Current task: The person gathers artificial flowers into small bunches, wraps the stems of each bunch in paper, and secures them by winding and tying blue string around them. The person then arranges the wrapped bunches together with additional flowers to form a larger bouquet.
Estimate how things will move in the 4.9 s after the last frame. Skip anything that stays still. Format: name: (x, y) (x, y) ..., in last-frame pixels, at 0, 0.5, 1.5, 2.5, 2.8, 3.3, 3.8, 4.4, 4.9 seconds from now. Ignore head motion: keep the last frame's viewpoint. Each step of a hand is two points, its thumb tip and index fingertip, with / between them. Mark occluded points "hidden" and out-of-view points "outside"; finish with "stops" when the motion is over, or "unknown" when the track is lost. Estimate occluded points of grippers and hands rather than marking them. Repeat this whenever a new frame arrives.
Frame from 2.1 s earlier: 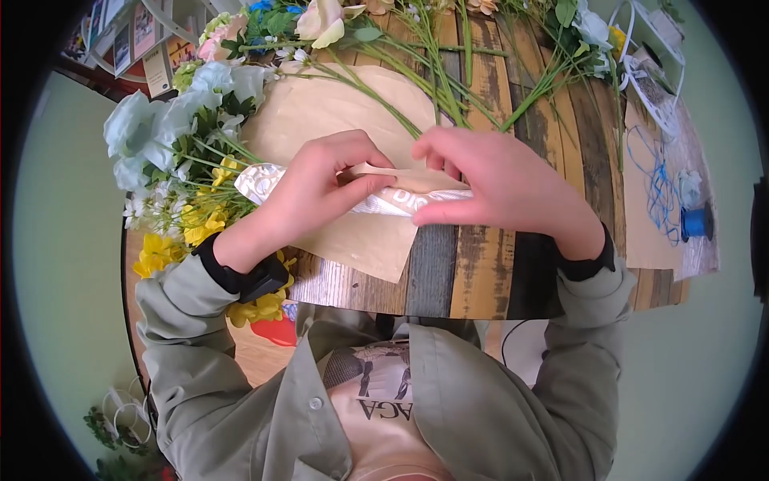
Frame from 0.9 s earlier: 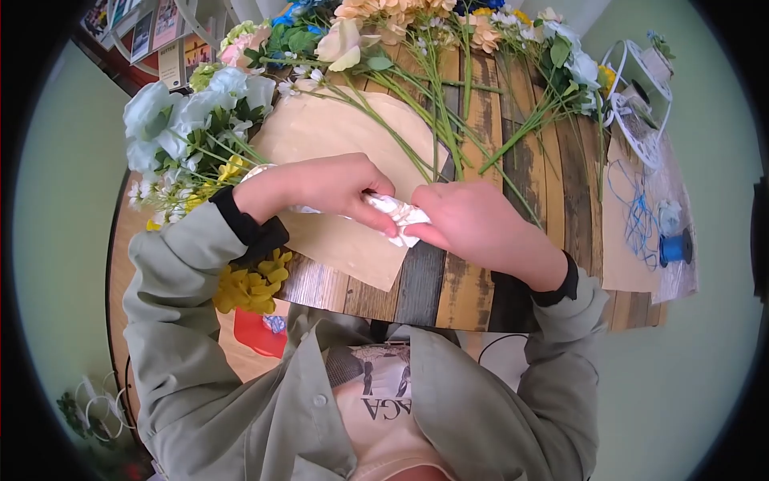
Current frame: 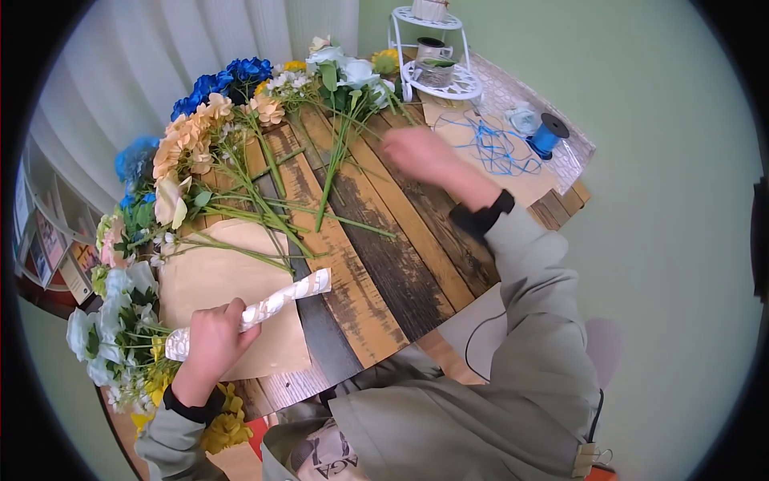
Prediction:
paper-wrapped bunch of pale blue, white and yellow flowers: (175, 344) (173, 344) (164, 354) stops
length of blue ribbon: hidden (510, 55) (247, 305) (257, 327) (258, 342) (296, 339) (257, 312) (276, 336) (280, 336)
left hand: (252, 323)/(238, 316) (253, 320)/(236, 313) (247, 330)/(232, 321) (244, 333)/(232, 321) (248, 337)/(234, 325) (250, 345)/(238, 330) (259, 348)/(244, 329) (260, 348)/(250, 328) (267, 342)/(252, 329)
right hand: (394, 157)/(392, 152) (509, 18)/(505, 19) (304, 284)/(311, 284) (288, 339)/(270, 337) (298, 379)/(310, 376) (262, 297)/(270, 308) (255, 330)/(276, 322) (270, 324)/(286, 346) (272, 317)/(278, 331)

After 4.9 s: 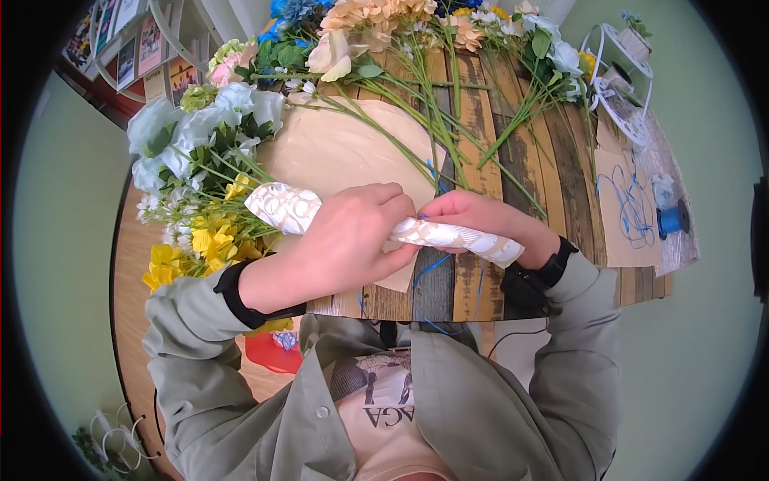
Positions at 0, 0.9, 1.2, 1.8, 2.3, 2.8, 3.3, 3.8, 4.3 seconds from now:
length of blue ribbon: (423, 247) (422, 202) (413, 200) (421, 206) (425, 209) (431, 209) (416, 234) (407, 230) (410, 235)
left hand: (407, 245)/(401, 223) (398, 242)/(399, 215) (375, 240)/(362, 208) (392, 231)/(398, 187) (394, 236)/(415, 214) (390, 259)/(365, 249) (396, 269)/(388, 262) (394, 204)/(390, 197) (409, 178)/(395, 170)
right hand: (422, 223)/(416, 239) (424, 219)/(428, 230) (432, 221)/(437, 227) (431, 222)/(447, 226) (429, 225)/(447, 223) (431, 222)/(447, 220) (433, 220)/(442, 217) (432, 238)/(437, 231) (437, 236)/(415, 225)

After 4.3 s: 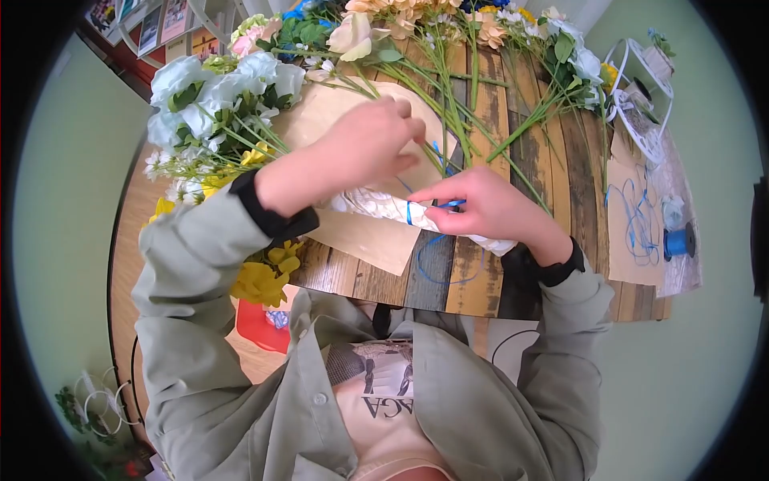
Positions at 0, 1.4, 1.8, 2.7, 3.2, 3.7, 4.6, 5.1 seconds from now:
paper-wrapped bunch of pale blue, white and yellow flowers: (279, 164) (270, 165) (275, 170) (271, 170) (274, 170) (273, 173) (269, 173) (264, 174)
length of blue ribbon: (410, 213) (402, 213) (407, 217) (395, 218) (404, 220) (406, 220) (398, 221) (387, 228)
left hand: (415, 157)/(403, 149) (390, 166)/(383, 153) (388, 182)/(377, 175) (375, 181)/(369, 175) (366, 195)/(368, 179) (362, 262)/(376, 223) (368, 247)/(375, 253) (373, 185)/(377, 171)
right hand: (437, 217)/(416, 203) (436, 217)/(405, 201) (434, 216)/(407, 202) (429, 225)/(394, 211) (426, 222)/(400, 208) (426, 215)/(395, 205) (413, 216)/(388, 209) (413, 233)/(373, 211)

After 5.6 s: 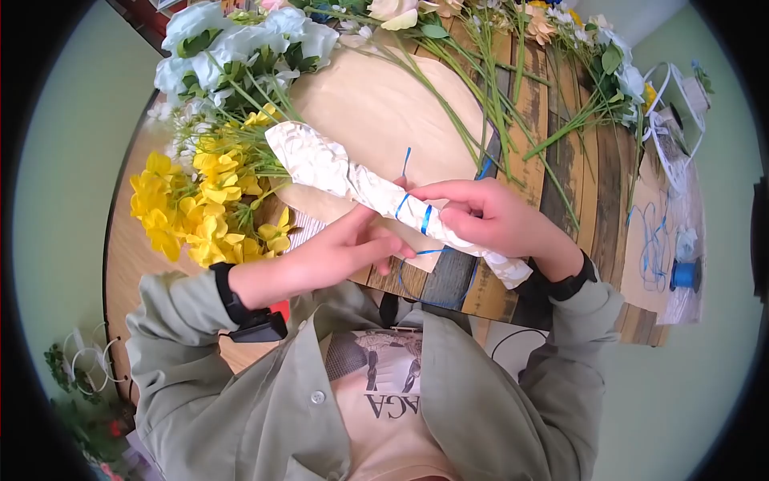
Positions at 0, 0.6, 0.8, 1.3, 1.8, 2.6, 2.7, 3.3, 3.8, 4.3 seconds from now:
paper-wrapped bunch of pale blue, white and yellow flowers: (284, 142) (281, 141) (283, 141) (287, 135) (291, 132) (287, 136) (288, 135) (287, 128) (291, 126) (296, 123)
length of blue ribbon: (421, 216) (416, 216) (418, 216) (421, 212) (429, 202) (426, 223) (432, 215) (434, 198) (439, 196) (455, 202)
left hand: (399, 235)/(414, 217) (388, 187)/(385, 177) (395, 175)/(389, 169) (411, 180)/(411, 181) (402, 213)/(408, 186) (415, 238)/(412, 207) (424, 230)/(417, 200) (437, 222)/(406, 181) (433, 214)/(404, 179) (449, 216)/(415, 180)
right hand: (444, 221)/(412, 202) (449, 225)/(415, 192) (448, 225)/(415, 196) (446, 221)/(434, 196) (460, 201)/(442, 197) (461, 190)/(471, 190) (483, 208)/(501, 208) (496, 217)/(496, 226) (560, 149)/(556, 177) (490, 284)/(497, 273)

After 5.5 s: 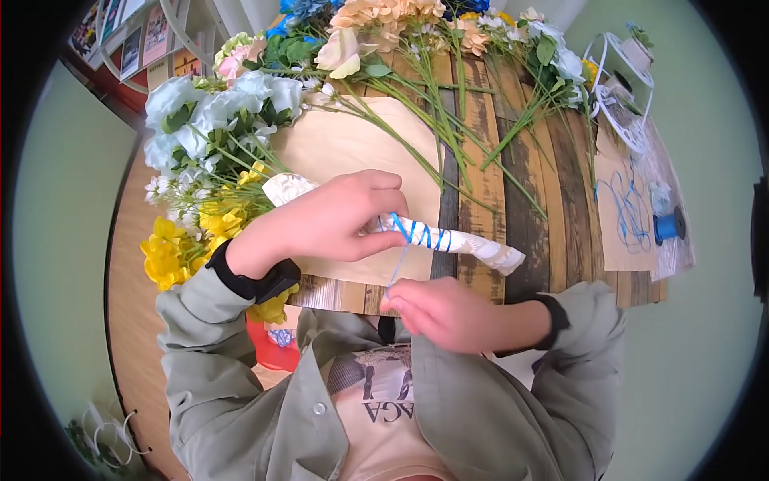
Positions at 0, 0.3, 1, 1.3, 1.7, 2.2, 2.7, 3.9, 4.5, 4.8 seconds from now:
paper-wrapped bunch of pale blue, white and yellow flowers: (279, 189) (278, 201) (290, 204) (296, 196) (305, 194) stops
length of blue ribbon: (415, 233) (416, 263) (404, 260) (395, 233) (406, 218) (403, 226) (411, 229) (423, 233) (423, 243) (415, 242)
left hand: (394, 242)/(397, 222) (397, 255)/(397, 248) (380, 282)/(359, 298) (384, 221)/(379, 210) (397, 225)/(394, 207) (392, 208)/(393, 213) (393, 197)/(402, 207) (402, 238)/(401, 229) (406, 254)/(403, 251) (396, 211)/(382, 207)
right hand: (395, 312)/(396, 309) (414, 199)/(424, 218) (387, 226)/(400, 233) (389, 210)/(395, 210) (398, 223)/(404, 218) (405, 205)/(390, 193) (414, 209)/(406, 206) (416, 203)/(412, 211) (414, 213)/(413, 222) (413, 229)/(405, 230)

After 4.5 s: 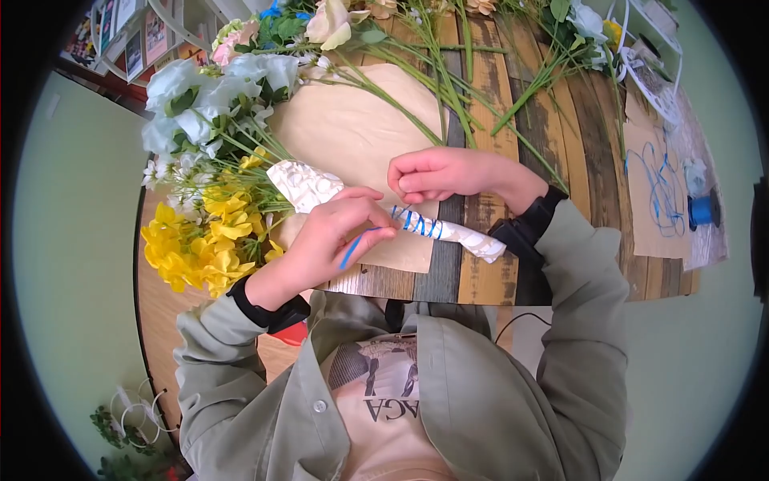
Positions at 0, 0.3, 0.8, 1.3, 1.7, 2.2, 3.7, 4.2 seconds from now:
left hand: (391, 235)/(388, 232) (379, 188)/(364, 184) (387, 199)/(379, 181) (396, 205)/(391, 196) (398, 203)/(399, 197) (398, 206)/(388, 204) (386, 233)/(391, 223) (365, 236)/(372, 223)
right hand: (405, 188)/(405, 198) (404, 205)/(397, 207) (394, 183)/(398, 191) (423, 213)/(429, 204) (422, 193)/(430, 194) (409, 178)/(407, 176) (400, 208)/(392, 207) (405, 210)/(409, 203)

